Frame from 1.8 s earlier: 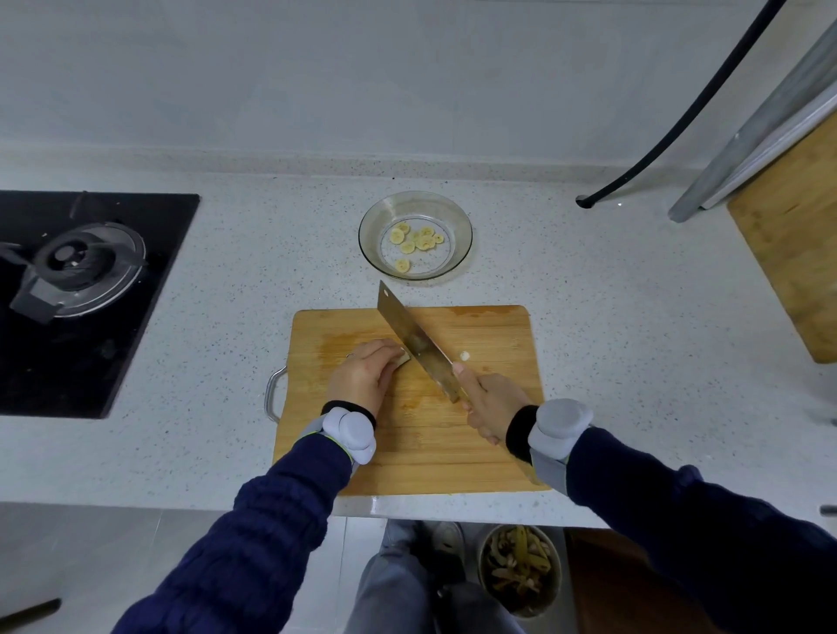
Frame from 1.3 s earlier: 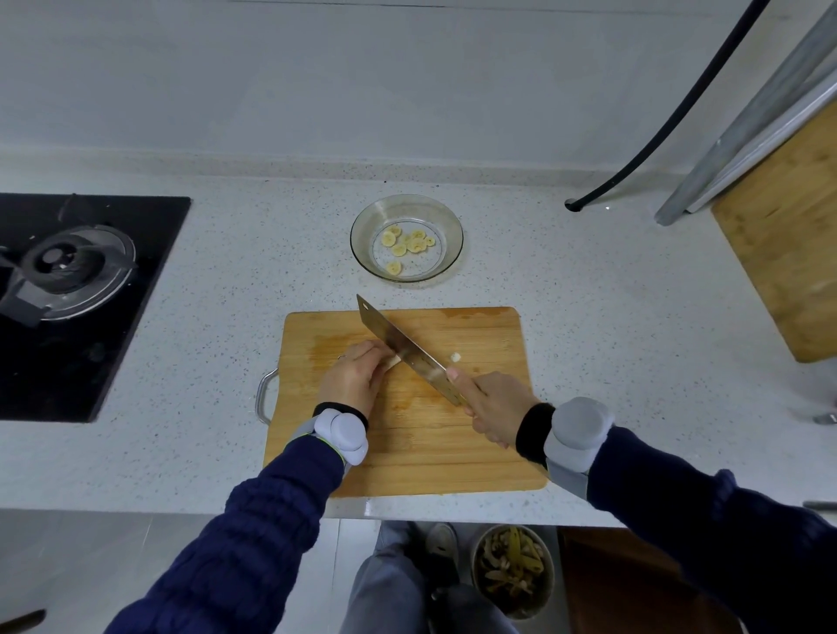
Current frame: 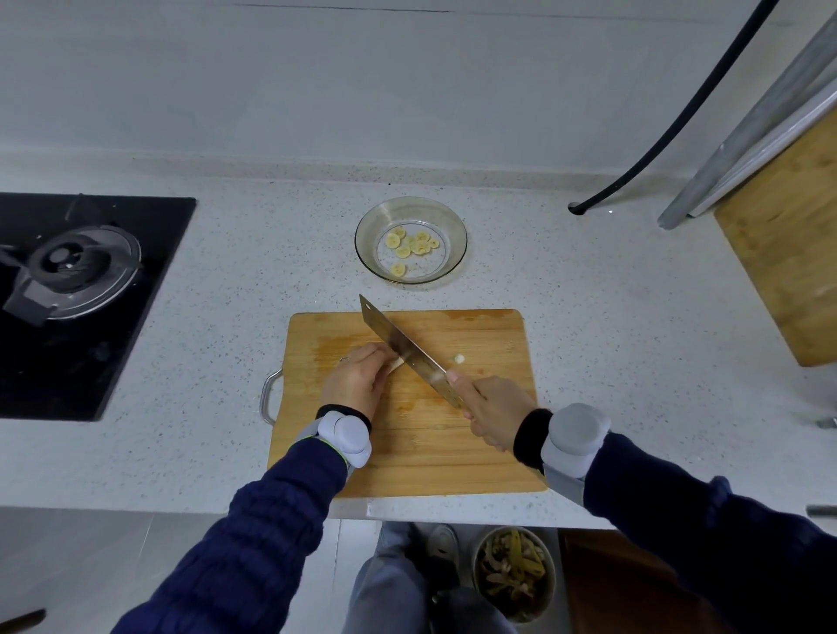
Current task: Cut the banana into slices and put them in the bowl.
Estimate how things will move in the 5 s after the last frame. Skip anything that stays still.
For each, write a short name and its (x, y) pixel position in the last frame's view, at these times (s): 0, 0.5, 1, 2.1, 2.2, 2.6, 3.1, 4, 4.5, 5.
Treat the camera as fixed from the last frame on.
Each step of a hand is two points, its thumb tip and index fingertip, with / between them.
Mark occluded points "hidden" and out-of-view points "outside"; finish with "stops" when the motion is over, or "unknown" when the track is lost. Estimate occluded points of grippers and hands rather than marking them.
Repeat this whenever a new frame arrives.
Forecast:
cleaver with wooden handle: (421, 363) (413, 363) (420, 363) (418, 371) (416, 367) (424, 363) (435, 305) (435, 258) (432, 258) (429, 263)
bunch of banana slices: hidden hidden hidden hidden hidden (424, 357) (424, 284) (431, 252) (428, 253) (436, 258)
left hand: (389, 367)/(394, 359) (389, 364)/(393, 359) (386, 367)/(391, 358) (390, 368)/(393, 360) (391, 367)/(392, 360) (391, 369)/(392, 361) (378, 313)/(371, 333) (409, 227)/(379, 211) (423, 252)/(396, 220) (432, 255)/(408, 222)
right hand: (446, 367)/(461, 415) (435, 365)/(453, 411) (451, 366)/(467, 409) (444, 379)/(460, 425) (442, 383)/(460, 424) (447, 385)/(480, 414) (447, 333)/(478, 336) (446, 276)/(471, 272) (440, 273)/(465, 269) (435, 276)/(460, 273)

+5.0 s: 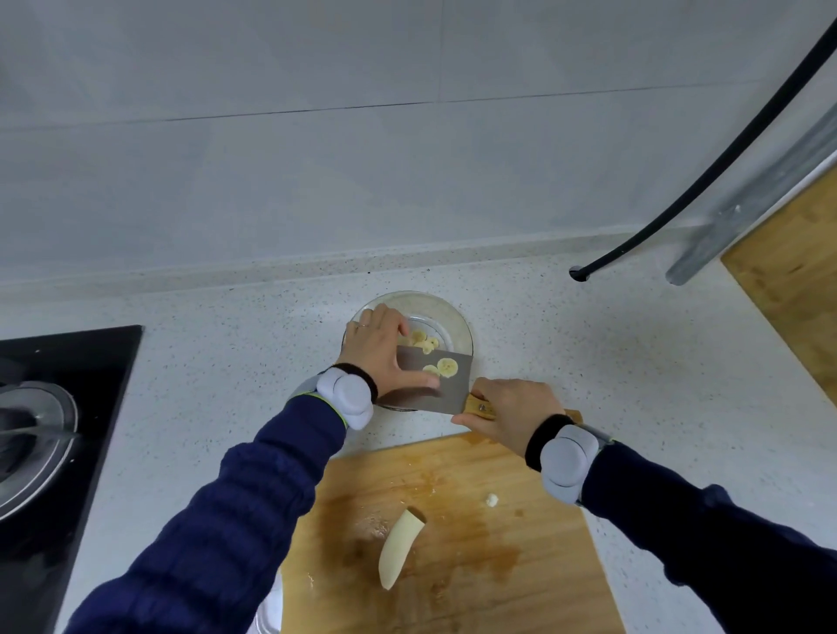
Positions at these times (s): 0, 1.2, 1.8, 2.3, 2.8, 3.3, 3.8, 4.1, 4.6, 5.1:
cleaver with wooden handle: (438, 388) (442, 413) (457, 486) (456, 564) (458, 569) (452, 564) (441, 551) (456, 551) (453, 569) (440, 550)
bunch of banana slices: (441, 369) (401, 363) (401, 363) (401, 363) (401, 363) hidden hidden hidden hidden hidden
left hand: (442, 383)/(405, 338) (392, 329)/(370, 326) (383, 475)/(385, 471) (411, 556)/(415, 551) (408, 548)/(416, 541) (410, 544)/(417, 540) (415, 549)/(418, 536) (416, 551)/(419, 540) (416, 547)/(417, 541) (412, 541)/(415, 537)
right hand: (450, 410)/(475, 391) (458, 443)/(487, 426) (481, 490)/(503, 534) (483, 555)/(512, 614) (487, 563)/(515, 624) (483, 564)/(512, 622) (472, 556)/(498, 613) (487, 555)/(500, 609) (488, 570)/(517, 632) (473, 557)/(498, 609)

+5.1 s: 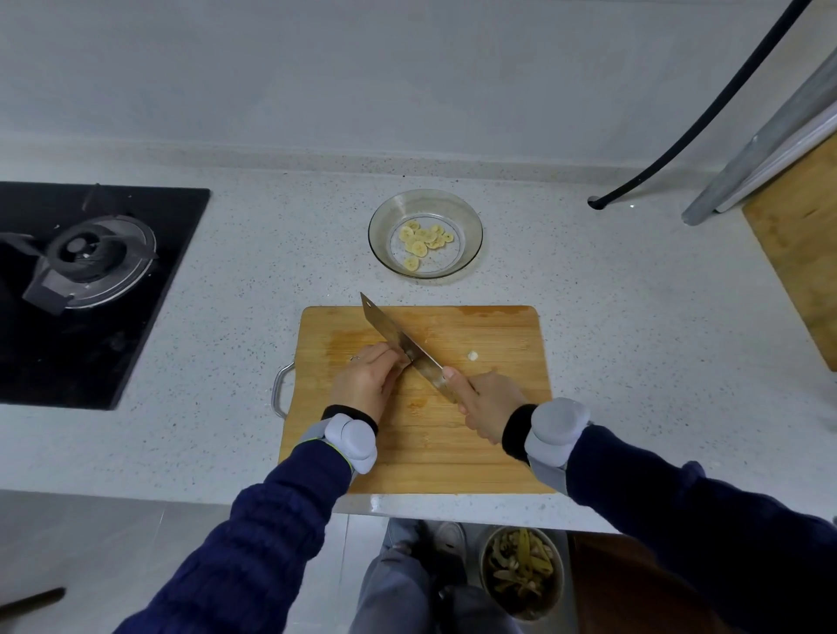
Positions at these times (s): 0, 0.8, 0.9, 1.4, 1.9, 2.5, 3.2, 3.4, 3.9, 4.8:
cleaver with wooden handle: (420, 358) (428, 360) (428, 360) (420, 359) (427, 361) (418, 361) (434, 368) (438, 373) (435, 374) (444, 343)
right hand: (444, 364)/(458, 412) (454, 365)/(473, 413) (455, 363)/(473, 409) (447, 363)/(462, 411) (455, 362)/(470, 412) (444, 362)/(463, 414) (463, 371)/(480, 416) (469, 376)/(486, 420) (463, 375)/(485, 421) (465, 369)/(501, 395)

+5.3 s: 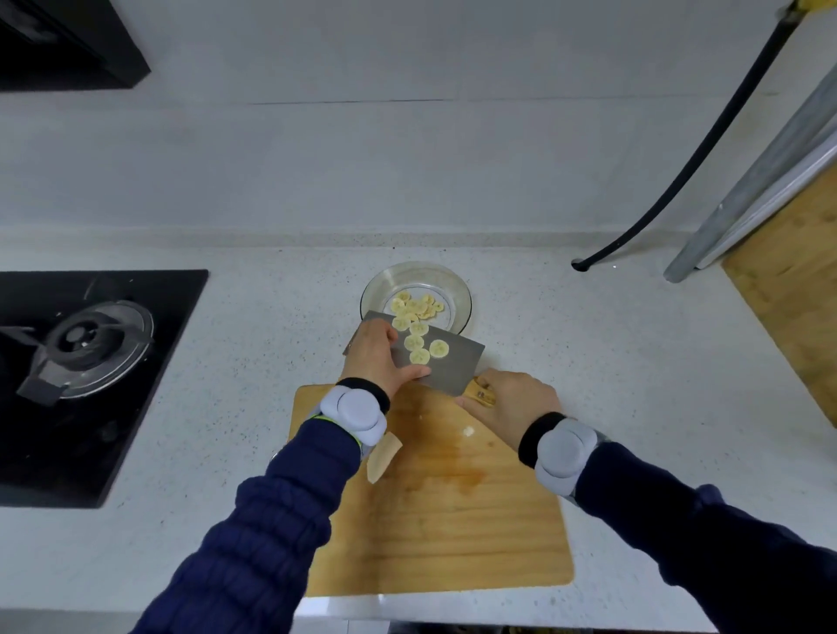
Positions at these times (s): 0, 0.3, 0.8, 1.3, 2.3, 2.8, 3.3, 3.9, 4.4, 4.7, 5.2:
cleaver with wooden handle: (438, 361) (443, 337) (442, 328) (447, 328) (437, 350) (425, 388) (417, 448) (419, 458) (410, 453) stops
bunch of banana slices: (418, 341) (419, 317) (441, 326) (448, 322) (403, 307) (403, 307) hidden hidden hidden hidden hidden
left hand: (427, 368)/(393, 339) (427, 330)/(396, 316) (419, 289)/(395, 289) (411, 288)/(387, 284) (406, 285)/(391, 290) (372, 348)/(367, 353) (385, 458)/(385, 449) stops
right hand: (454, 390)/(475, 381) (454, 362)/(473, 358) (455, 350)/(474, 347) (461, 350)/(482, 348) (449, 369)/(469, 369) (448, 404)/(480, 435) (442, 446)/(461, 497) (446, 461)/(463, 512) (435, 457)/(457, 508) (439, 456)/(449, 505) (439, 460)/(450, 504)

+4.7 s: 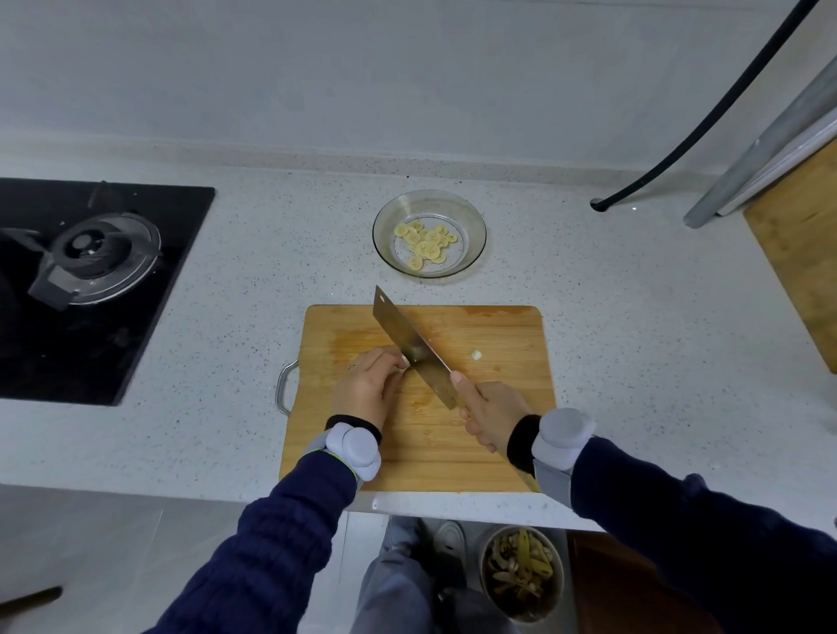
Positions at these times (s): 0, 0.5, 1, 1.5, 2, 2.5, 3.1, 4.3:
cleaver with wooden handle: (428, 363) (424, 363) (420, 364) (428, 358) (458, 342) (454, 342) (444, 342) (443, 343)
peeled banana: (400, 369) (400, 370) (399, 369) (408, 362) (426, 348) stops
left hand: (400, 368)/(403, 367) (397, 373)/(400, 369) (399, 369)/(401, 368) (408, 366)/(410, 358) (424, 351)/(429, 349) stops
right hand: (450, 369)/(456, 414) (451, 370)/(458, 415) (443, 370)/(458, 419) (452, 368)/(468, 413) (482, 348)/(491, 398) (479, 347)/(489, 396) (467, 348)/(483, 397) (466, 349)/(481, 398)

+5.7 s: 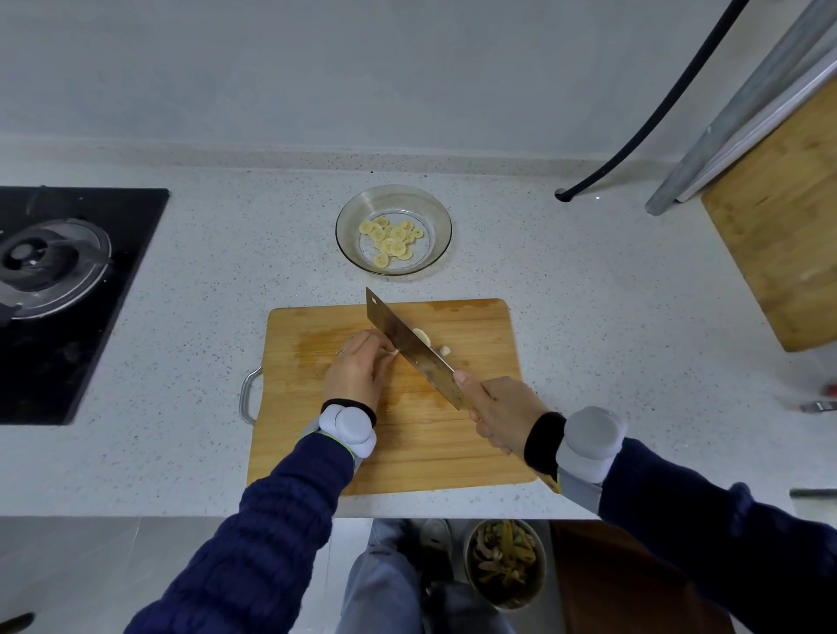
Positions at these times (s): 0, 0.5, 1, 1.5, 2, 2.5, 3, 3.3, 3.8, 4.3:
cleaver with wooden handle: (426, 362) (418, 362) (431, 359) (424, 360) (418, 359) (419, 362) (411, 330) (410, 279) (410, 245) (407, 227)
bunch of banana slices: (421, 337) (412, 338) (425, 333) (419, 337) (412, 336) (414, 337) (400, 319) (390, 262) (387, 229) (386, 214)
left hand: (386, 357)/(389, 352) (387, 356)/(388, 352) (388, 356)/(389, 352) (386, 356)/(388, 353) (387, 353)/(387, 352) (387, 354)/(388, 352) (382, 336)/(377, 333) (355, 289)/(354, 288) (385, 244)/(377, 241) (384, 201)/(381, 191)
right hand: (454, 368)/(470, 417) (443, 368)/(462, 416) (454, 364)/(466, 412) (453, 369)/(467, 416) (443, 365)/(460, 413) (445, 367)/(458, 414) (437, 359)/(468, 394) (431, 314)/(463, 332) (425, 273)/(458, 288) (416, 250)/(446, 260)

